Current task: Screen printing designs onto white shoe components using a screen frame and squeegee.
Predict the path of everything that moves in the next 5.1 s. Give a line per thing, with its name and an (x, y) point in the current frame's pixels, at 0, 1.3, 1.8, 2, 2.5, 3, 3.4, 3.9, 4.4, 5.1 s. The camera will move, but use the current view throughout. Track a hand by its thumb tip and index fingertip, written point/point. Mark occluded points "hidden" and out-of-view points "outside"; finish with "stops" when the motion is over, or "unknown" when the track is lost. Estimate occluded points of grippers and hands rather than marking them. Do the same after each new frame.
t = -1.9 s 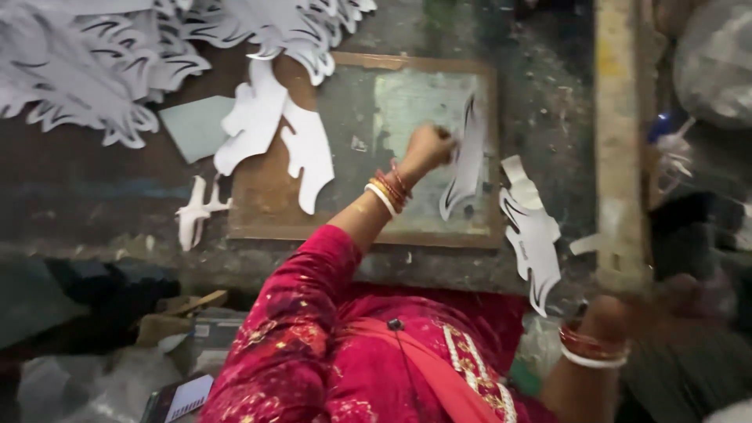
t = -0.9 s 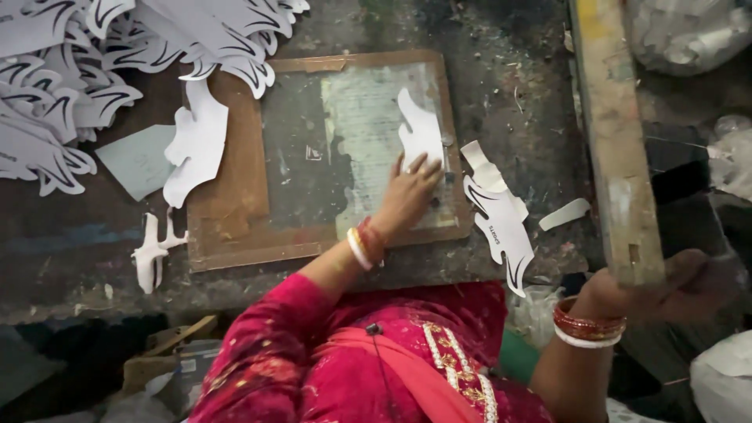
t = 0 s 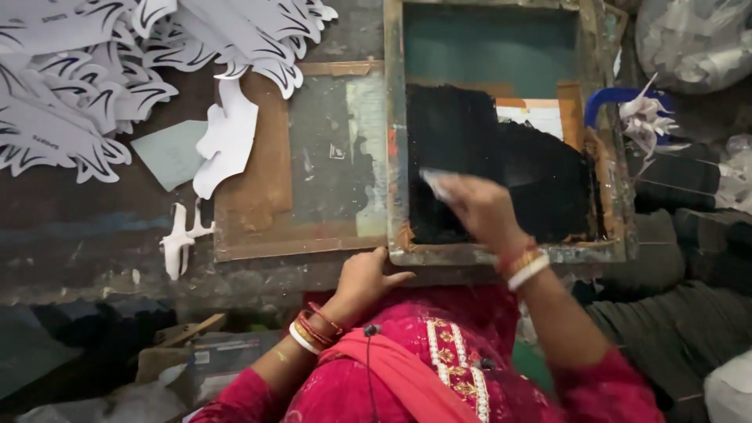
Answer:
wooden screen printing frame: (505, 129) (621, 114) (635, 116) (640, 116) (651, 117) (643, 140) (640, 144) (543, 130) (497, 130) (504, 142)
small flat squeegee: (439, 184) hidden hidden hidden hidden (734, 239) (728, 233) (572, 229) (424, 105) (485, 237)
white shoe panel: (230, 136) (230, 136) (206, 142) (250, 118) (375, 172) (446, 128) (445, 148) (441, 158) hidden hidden
left hand: (409, 270)/(387, 257) (425, 148)/(416, 135) (264, 73)/(243, 58) (286, 160)/(254, 129) (381, 201)/(378, 201) (446, 180)/(456, 160) (453, 194)/(459, 179) (441, 249)/(450, 241) (396, 273)/(375, 265) (410, 288)/(398, 276)
right hand: (448, 197)/(443, 180) (668, 260)/(711, 252) unknown

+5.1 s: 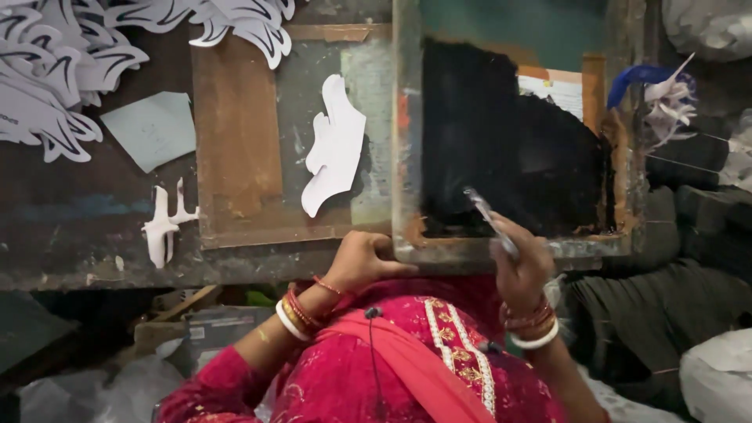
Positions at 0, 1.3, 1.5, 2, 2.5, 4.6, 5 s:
wooden screen printing frame: (517, 120) (670, 151) (670, 145) (654, 149) (554, 114) (685, 118) (668, 124)
small flat squeegee: (490, 221) hidden hidden (749, 271) (539, 222) hidden hidden
white shoe panel: (337, 145) (383, 156) (429, 122) (449, 136) (444, 143) hidden hidden
white shoe panel: hidden (343, 144) (343, 144) (343, 144) (343, 144) (335, 147) (427, 109)
left hand: (411, 272)/(399, 259) (390, 209)/(392, 189) (439, 175)/(448, 159) (445, 187)/(460, 175) (436, 266)/(449, 253) (354, 180)/(350, 171) (435, 158)/(447, 144)
right hand: (493, 237)/(494, 224) (675, 288)/(721, 307) (705, 287)/(746, 298) (729, 293)/(733, 291) (537, 243)/(542, 229) (730, 263)/(743, 260) (734, 268)/(741, 271)

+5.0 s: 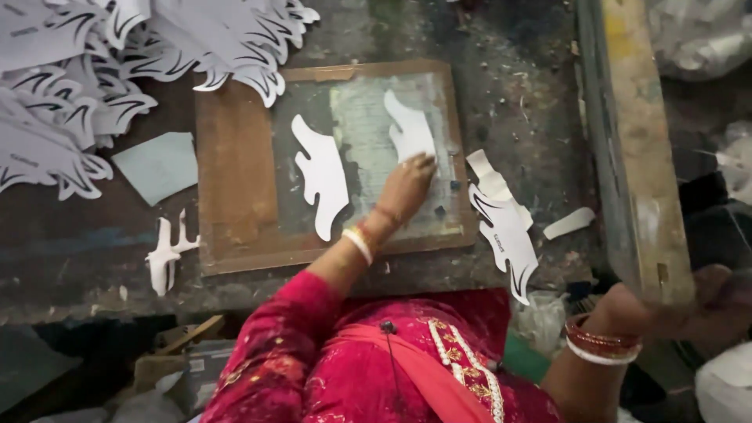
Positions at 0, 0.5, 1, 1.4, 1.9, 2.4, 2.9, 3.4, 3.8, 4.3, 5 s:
wooden screen printing frame: (632, 141) (639, 149) (514, 125) (497, 129) (498, 136) (541, 134) (621, 121) (635, 147) (641, 143) (627, 109) (490, 114)
small flat squeegee: hidden hidden (484, 222) (424, 95) (441, 236) hidden hidden hidden hidden hidden (509, 194)
white shoe panel: (412, 136) (434, 151) hidden hidden hidden (428, 163) (332, 33) hidden hidden hidden hidden
white shoe panel: (323, 175) (323, 175) (323, 175) (323, 175) (323, 175) (323, 175) (323, 175) (402, 141) (432, 147) (439, 148) hidden
left hand: (424, 181)/(435, 168) (442, 204)/(454, 187) (421, 263)/(426, 252) (394, 269)/(377, 263) (399, 276)/(379, 266) (427, 231)/(432, 204) (332, 90)/(332, 88) (408, 188)/(420, 171) (435, 195)/(448, 182) (444, 200)/(455, 190) (404, 261)/(391, 239)
right hand: (709, 272)/(716, 275) (724, 271)/(734, 269) (495, 244)/(493, 224) (422, 105)/(419, 93) (452, 253)/(434, 235) (563, 242)/(600, 245) (666, 264)/(711, 263) (688, 280)/(725, 266) (693, 264)/(730, 264) (710, 244)/(711, 240) (506, 209)/(506, 192)

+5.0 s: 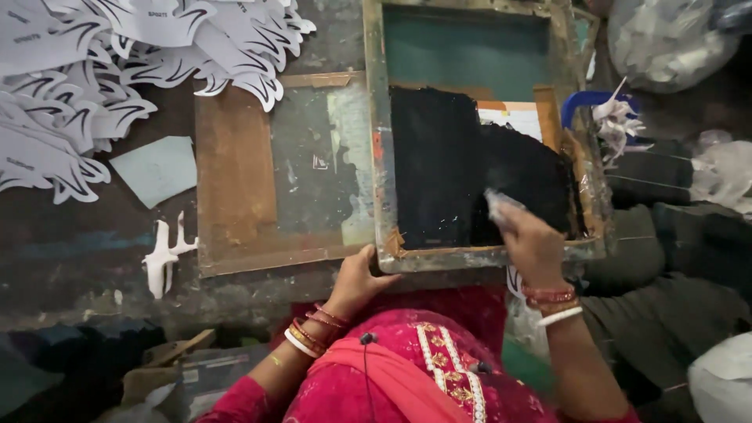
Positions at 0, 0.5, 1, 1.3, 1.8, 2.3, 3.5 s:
wooden screen printing frame: (482, 132) (476, 136) (478, 135) (476, 140) (485, 154) stops
small flat squeegee: (503, 208) (488, 118) (410, 95) (415, 143) (424, 224) (442, 234) (554, 250)
left hand: (401, 277)/(387, 255) (403, 279)/(383, 264) (404, 282)/(381, 266) (405, 284)/(383, 267) stops
right hand: (500, 223)/(500, 206) (480, 117)/(493, 117) (410, 95)/(418, 88) (419, 150)/(415, 139) (435, 235)/(425, 225) (465, 241)/(443, 249) (569, 266)/(554, 251)

